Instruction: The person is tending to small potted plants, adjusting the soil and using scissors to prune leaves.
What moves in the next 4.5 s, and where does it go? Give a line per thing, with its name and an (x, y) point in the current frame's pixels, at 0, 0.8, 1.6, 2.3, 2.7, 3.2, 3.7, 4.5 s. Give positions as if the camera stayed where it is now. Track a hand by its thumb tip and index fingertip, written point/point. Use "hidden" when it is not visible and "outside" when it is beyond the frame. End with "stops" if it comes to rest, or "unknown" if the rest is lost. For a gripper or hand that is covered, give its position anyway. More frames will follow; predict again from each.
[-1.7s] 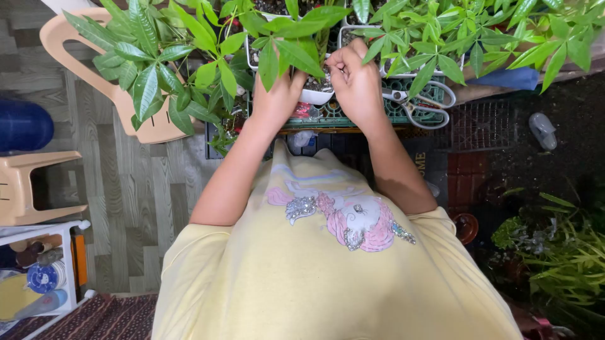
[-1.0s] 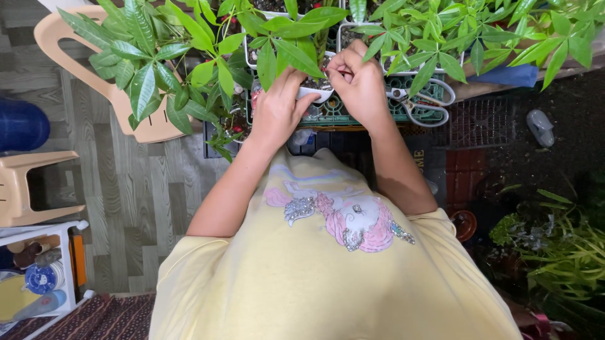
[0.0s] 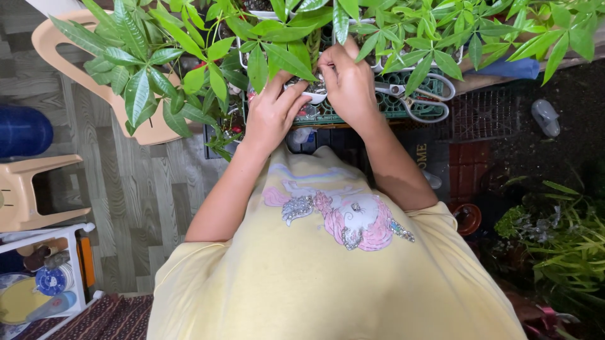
left hand: (309, 98)/(304, 85) (307, 98)/(301, 80) (308, 98)/(299, 80) (307, 99)/(297, 82) (307, 98)/(298, 83) (307, 99)/(296, 84) (307, 98)/(295, 81) (318, 98)/(299, 68)

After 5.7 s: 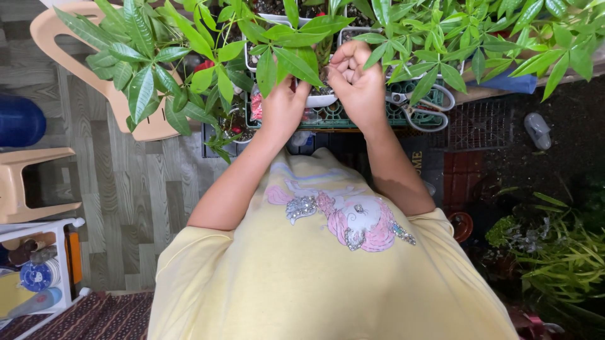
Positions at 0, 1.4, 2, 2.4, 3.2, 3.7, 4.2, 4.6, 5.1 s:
small red bow with twist tie: hidden hidden (354, 79) (351, 84) (352, 84) hidden hidden hidden (333, 38)
right hand: (328, 70)/(335, 59) (329, 62)/(332, 58) (334, 67)/(334, 58) (331, 67)/(338, 56) (337, 63)/(346, 55) (333, 53)/(342, 44) (333, 54)/(335, 38) (331, 54)/(335, 32) (324, 55)/(327, 29)

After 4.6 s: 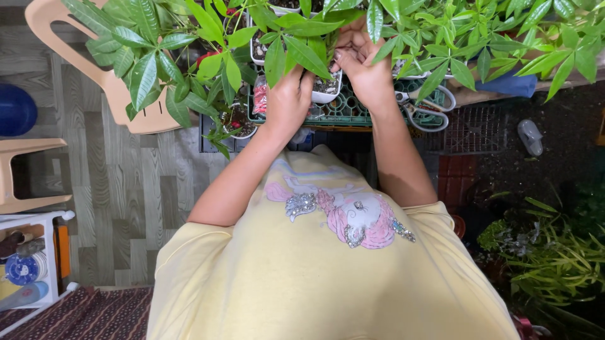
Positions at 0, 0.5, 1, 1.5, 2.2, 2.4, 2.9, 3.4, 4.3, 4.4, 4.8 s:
left hand: (312, 73)/(310, 63) (311, 75)/(308, 63) (309, 75)/(307, 64) (308, 74)/(306, 66) (307, 74)/(307, 68) (309, 73)/(308, 65) (312, 78)/(307, 67) (333, 94)/(329, 87) (332, 111)/(329, 107) (332, 109)/(328, 106) (316, 78)/(310, 68)
right hand: (337, 51)/(342, 29) (330, 53)/(334, 26) (331, 52)/(332, 28) (334, 54)/(336, 49) (331, 55)/(337, 34) (330, 53)/(337, 29) (341, 60)/(346, 44) (341, 89)/(357, 72) (345, 111)/(347, 108) (346, 106)/(350, 104) (347, 66)/(342, 62)

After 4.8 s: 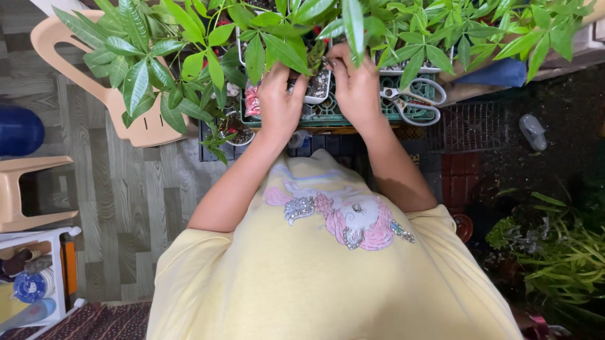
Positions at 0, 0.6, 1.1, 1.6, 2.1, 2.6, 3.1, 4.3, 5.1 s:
money tree plant in white square pot: (305, 74) (301, 70) (304, 69) (305, 69) (304, 70) (305, 69) (302, 66) (291, 64) (289, 63)
left hand: (307, 74)/(301, 64) (299, 68)/(295, 55) (302, 68)/(298, 56) (304, 71)/(299, 58) (306, 75)/(299, 65) (302, 76)/(296, 68) (289, 76)/(286, 71) (288, 70)/(285, 59) (288, 69)/(284, 56)
right hand: (337, 60)/(331, 56) (323, 51)/(320, 43) (320, 55)/(315, 39) (322, 55)/(320, 33) (324, 59)/(326, 42) (329, 71)/(334, 43) (335, 68)/(333, 54) (322, 65)/(320, 57) (312, 53)/(308, 53)

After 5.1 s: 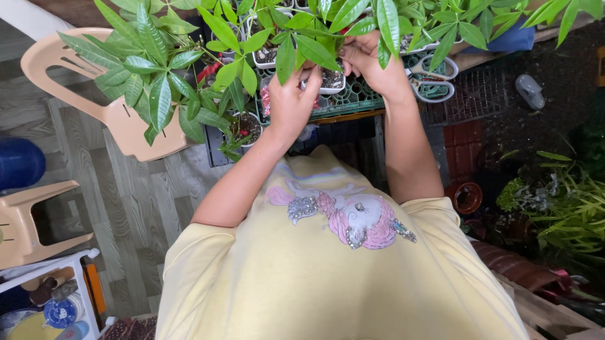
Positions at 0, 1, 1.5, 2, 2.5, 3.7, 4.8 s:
small red bow with twist tie: (341, 32) (340, 31) (333, 32) (331, 29) (347, 32) (354, 34) (349, 32)
left hand: (319, 70)/(314, 58) (322, 74)/(318, 66) (322, 73)/(314, 60) (322, 75)/(315, 69) (332, 77)/(325, 69) stops
right hand: (338, 50)/(334, 50) (344, 54)/(341, 49) (342, 61)/(337, 53) (332, 65)/(335, 48) (336, 70)/(338, 62) (348, 67)/(352, 59) (352, 71)/(347, 59)

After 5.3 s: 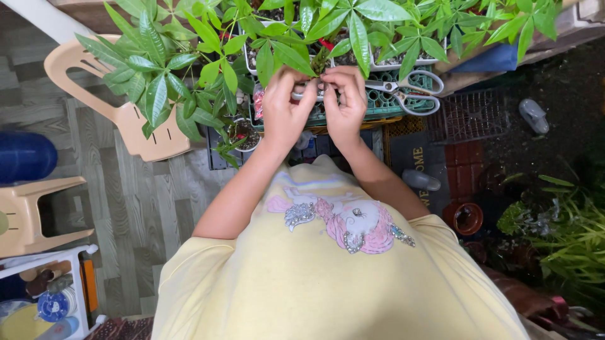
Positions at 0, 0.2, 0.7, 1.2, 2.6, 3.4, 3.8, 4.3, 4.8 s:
left hand: (314, 83)/(302, 80) (322, 84)/(309, 77) (307, 83)/(305, 84) (305, 83)/(303, 85) (306, 79)/(300, 77) (298, 79)/(297, 75) (315, 77)/(306, 71) (307, 76)/(304, 69) (306, 73)/(305, 69)
right hand: (327, 84)/(326, 77) (320, 87)/(325, 77) (314, 88)/(319, 79) (314, 85)/(317, 79) (324, 73)/(327, 70) (325, 71)/(322, 60) (326, 84)/(325, 78) (311, 83)/(319, 79) (315, 84)/(322, 80)

